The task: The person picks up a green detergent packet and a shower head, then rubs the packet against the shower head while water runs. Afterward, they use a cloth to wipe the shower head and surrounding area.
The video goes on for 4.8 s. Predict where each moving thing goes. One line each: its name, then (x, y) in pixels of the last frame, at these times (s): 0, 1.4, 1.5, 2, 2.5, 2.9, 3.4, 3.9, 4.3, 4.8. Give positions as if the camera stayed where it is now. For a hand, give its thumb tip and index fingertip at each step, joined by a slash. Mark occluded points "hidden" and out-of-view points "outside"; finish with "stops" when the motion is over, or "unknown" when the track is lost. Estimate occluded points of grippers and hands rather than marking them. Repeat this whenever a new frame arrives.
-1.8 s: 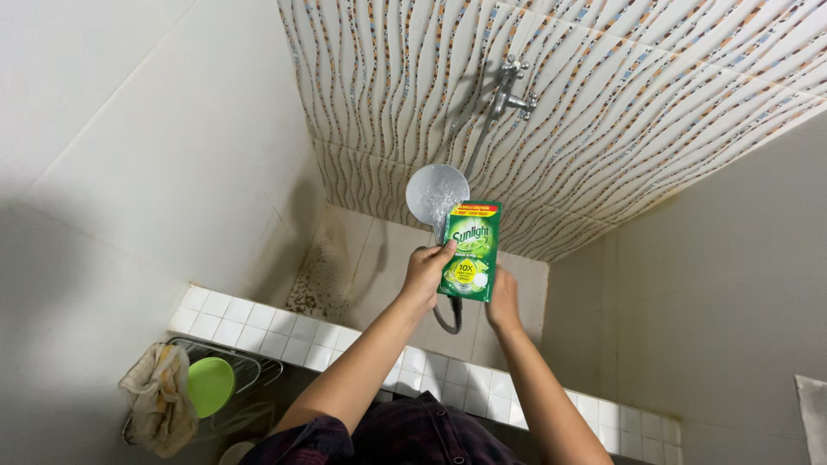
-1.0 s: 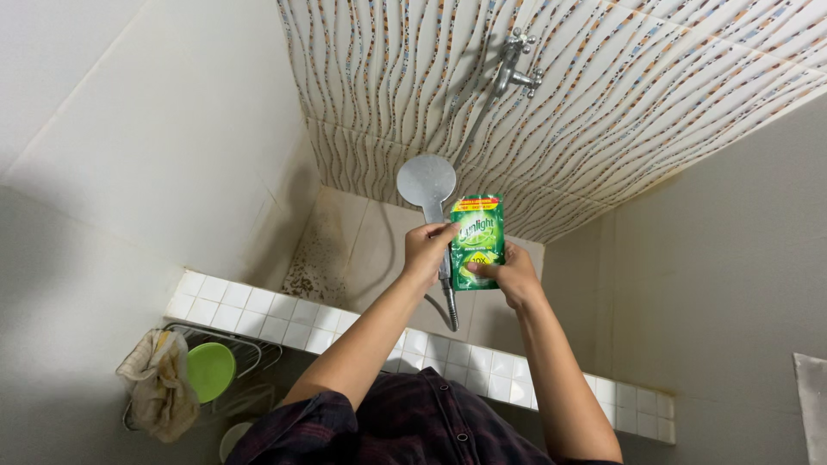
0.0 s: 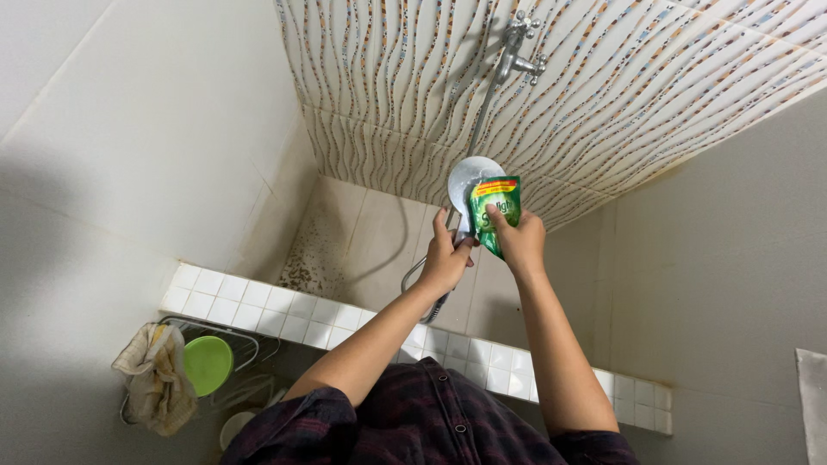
green Sunlight detergent packet: (496, 216) (487, 239) (488, 239) (473, 241) (472, 252) (481, 264) (461, 258) (459, 269) (464, 262) (464, 262)
silver handheld shower head: (469, 201) (446, 197) (441, 193) (450, 197) (453, 202) (452, 209) (429, 193) (425, 192) (432, 182) (428, 182)
left hand: (467, 240)/(451, 212) (449, 216)/(453, 216) (449, 211)/(452, 214) (462, 217)/(468, 215) (457, 218)/(471, 224) (468, 231)/(473, 223) (452, 216)/(452, 213) (443, 213)/(448, 213) (440, 211)/(454, 202) (454, 229)/(446, 204)
right hand: (492, 209)/(496, 219) (478, 248)/(479, 241) (480, 247)/(481, 241) (468, 240)/(473, 246) (460, 268)/(462, 256) (478, 232)/(485, 238) (452, 279)/(457, 265) (446, 274)/(459, 274) (451, 262)/(453, 262) (459, 265)/(462, 258)

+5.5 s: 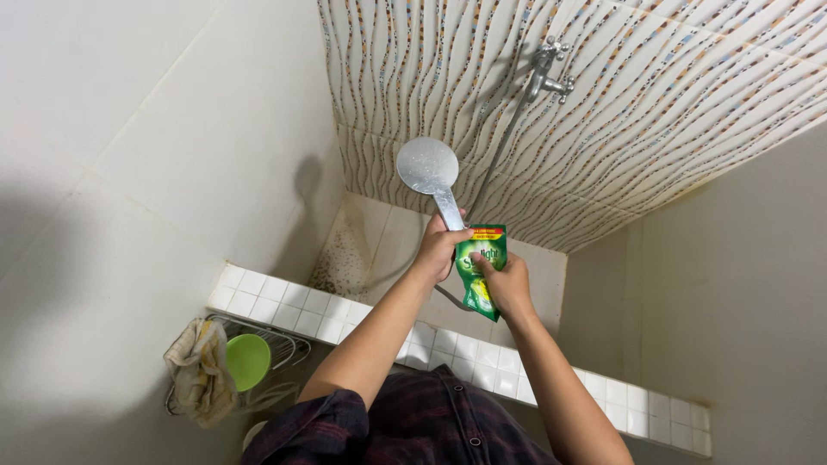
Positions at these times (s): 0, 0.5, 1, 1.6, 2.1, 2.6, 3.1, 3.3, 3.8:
green Sunlight detergent packet: (481, 269) (465, 269) (493, 253) (499, 272) (511, 280) (502, 285) (515, 238) (503, 224) (480, 231)
silver handheld shower head: (437, 186) (434, 183) (452, 190) (460, 190) (448, 190) (458, 197) (480, 216) (470, 213) (445, 206)
left hand: (470, 229)/(461, 206) (464, 222)/(456, 212) (478, 241)/(471, 221) (473, 218)/(480, 216) (462, 217)/(469, 214) (470, 228)/(478, 223) (480, 243)/(492, 253) (477, 241)/(485, 247) (464, 221)/(479, 235)
right hand: (475, 255)/(477, 257) (468, 260)/(463, 269) (498, 233)/(492, 247) (491, 255)/(498, 262) (504, 267)/(501, 263) (488, 272)/(497, 275) (508, 228)/(514, 222) (495, 223)/(519, 211) (479, 254)/(493, 238)

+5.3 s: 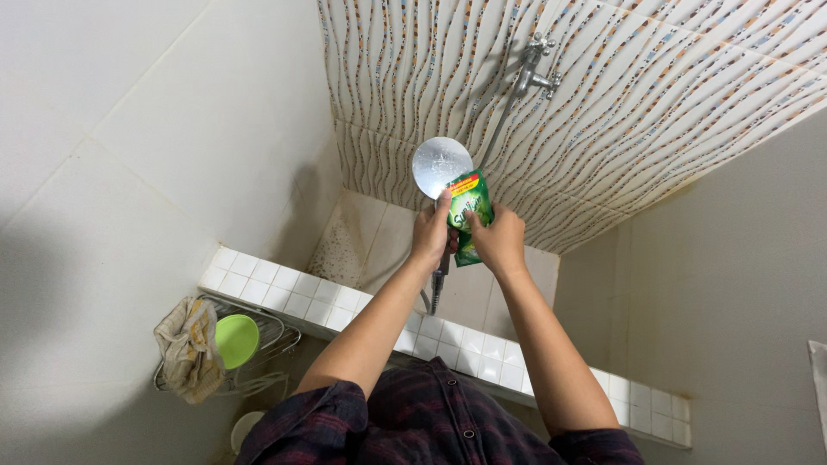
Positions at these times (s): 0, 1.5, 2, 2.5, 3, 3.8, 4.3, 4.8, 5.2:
green Sunlight detergent packet: (470, 216) (468, 251) (472, 240) (490, 227) (466, 228) (469, 231) (472, 242) (461, 267) (455, 289)
silver handheld shower head: (441, 185) (436, 170) (441, 171) (439, 176) (440, 171) (428, 172) (428, 182) (413, 210) (390, 235)
left hand: (443, 191)/(457, 215) (434, 200)/(457, 209) (453, 206)/(465, 209) (433, 200)/(462, 210) (454, 209)/(464, 201) (433, 197)/(463, 198) (442, 207)/(459, 207) (435, 231)/(446, 231) (414, 251)/(421, 244)
right hand: (468, 212)/(484, 217) (457, 254)/(464, 245) (473, 235)/(470, 236) (502, 231)/(499, 224) (454, 231)/(472, 232) (460, 233)/(463, 231) (466, 244)/(470, 238) (459, 273)/(458, 266) (455, 295)/(454, 285)

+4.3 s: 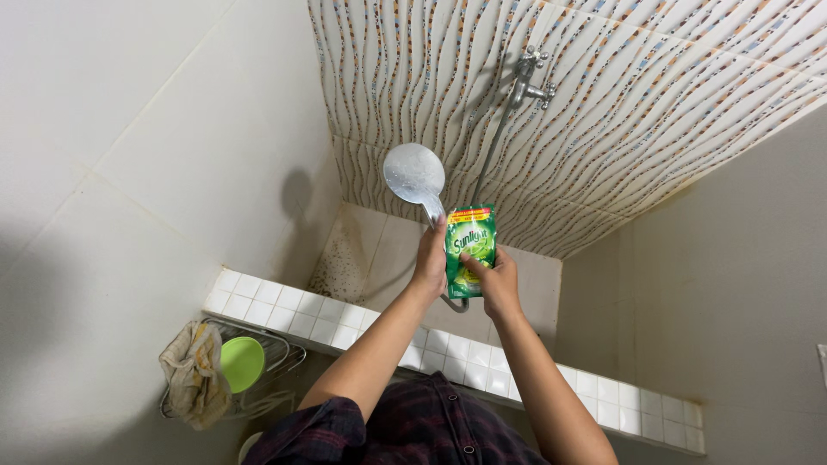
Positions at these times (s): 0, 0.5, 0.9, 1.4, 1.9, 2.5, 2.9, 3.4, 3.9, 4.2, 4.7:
green Sunlight detergent packet: (470, 253) (460, 278) (455, 300) (489, 290) (485, 270) (467, 279) (495, 250) (479, 213) (502, 190) (485, 198) (483, 184)
silver handheld shower head: (425, 194) (411, 222) (388, 247) (374, 226) (385, 179) (371, 155) (384, 136) (406, 118) (409, 98) (419, 97) (434, 105)
left hand: (439, 219)/(457, 218) (433, 243)/(445, 242) (412, 263)/(419, 255) (398, 242)/(408, 239) (423, 202)/(422, 188) (406, 180)/(407, 172) (411, 164)/(408, 151) (440, 145)/(437, 150) (434, 126)/(439, 133) (447, 129)/(451, 132) (450, 132)/(457, 132)
right hand: (464, 256)/(468, 249) (458, 284)/(457, 277) (455, 307)/(453, 296) (488, 296)/(488, 285) (489, 269)/(482, 268) (467, 287)/(466, 275) (492, 247)/(495, 242) (476, 213)/(475, 207) (497, 187)/(497, 185) (469, 193)/(473, 191) (473, 173)/(478, 170)

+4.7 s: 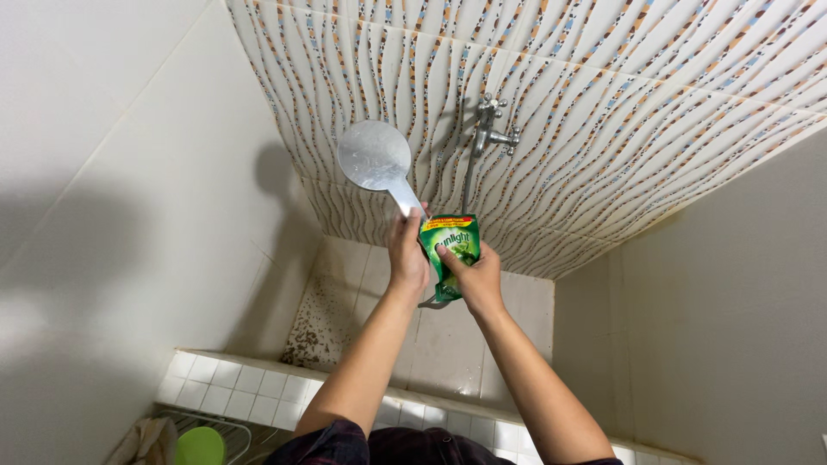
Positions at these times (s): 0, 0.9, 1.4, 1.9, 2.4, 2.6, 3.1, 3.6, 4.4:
green Sunlight detergent packet: (451, 257) (473, 230) (461, 233) (448, 240) (411, 233) (387, 239) (384, 234) (383, 272) (394, 339)
silver handheld shower head: (392, 180) (379, 224) (386, 229) (366, 221) (342, 234) (343, 225) (348, 232) (314, 230) (313, 226)
left hand: (410, 209)/(420, 203) (434, 254)/(417, 255) (429, 249)/(420, 259) (379, 233)/(394, 236) (352, 240)/(365, 222) (337, 244)/(372, 217) (369, 242)/(380, 222) (320, 231)/(348, 233) (348, 253)/(363, 252)
right hand: (439, 247)/(445, 242) (460, 248)/(463, 242) (463, 222)/(462, 217) (432, 225)/(442, 216) (403, 214)/(405, 215) (370, 232)/(382, 213) (366, 221)/(386, 200) (358, 264)/(378, 257) (373, 326)/(377, 320)

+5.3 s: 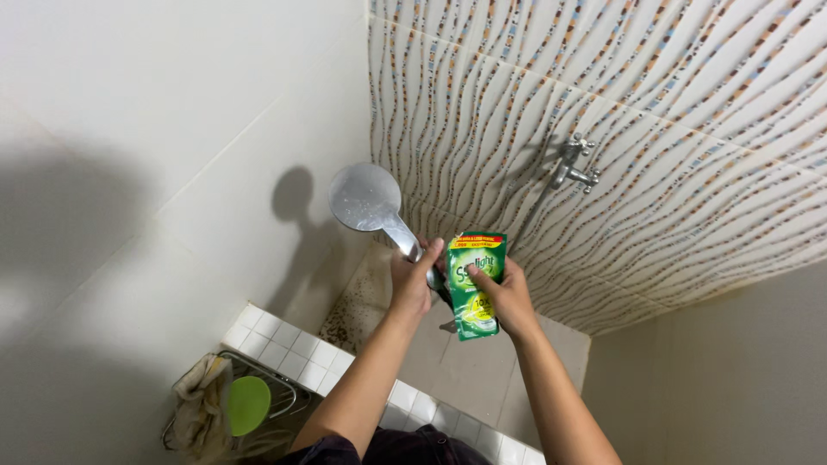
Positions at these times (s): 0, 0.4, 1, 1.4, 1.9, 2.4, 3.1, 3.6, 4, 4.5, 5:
green Sunlight detergent packet: (474, 284) (447, 286) (457, 280) (452, 292) (425, 347) (406, 381) (396, 382) (398, 382) (402, 375) (401, 371) (399, 363)
silver handheld shower head: (386, 220) (371, 229) (373, 234) (380, 246) (358, 305) (343, 343) (341, 353) (340, 353) (341, 354) (327, 364) (333, 392)
left hand: (436, 243)/(427, 246) (420, 240)/(416, 248) (393, 244)/(410, 249) (400, 256)/(412, 256) (378, 307)/(386, 308) (366, 346)/(372, 352) (370, 352)/(369, 358) (367, 353)/(367, 372) (363, 351)/(362, 377) (374, 367)/(361, 347) (359, 382)/(361, 371)
right hand: (470, 268)/(469, 261) (428, 284)/(436, 274) (452, 266)/(446, 267) (447, 279)/(440, 286) (421, 335)/(419, 343) (405, 369)/(403, 375) (395, 374)/(400, 369) (396, 371)/(399, 361) (401, 362)/(405, 357) (402, 356)/(408, 350) (399, 350)/(401, 341)

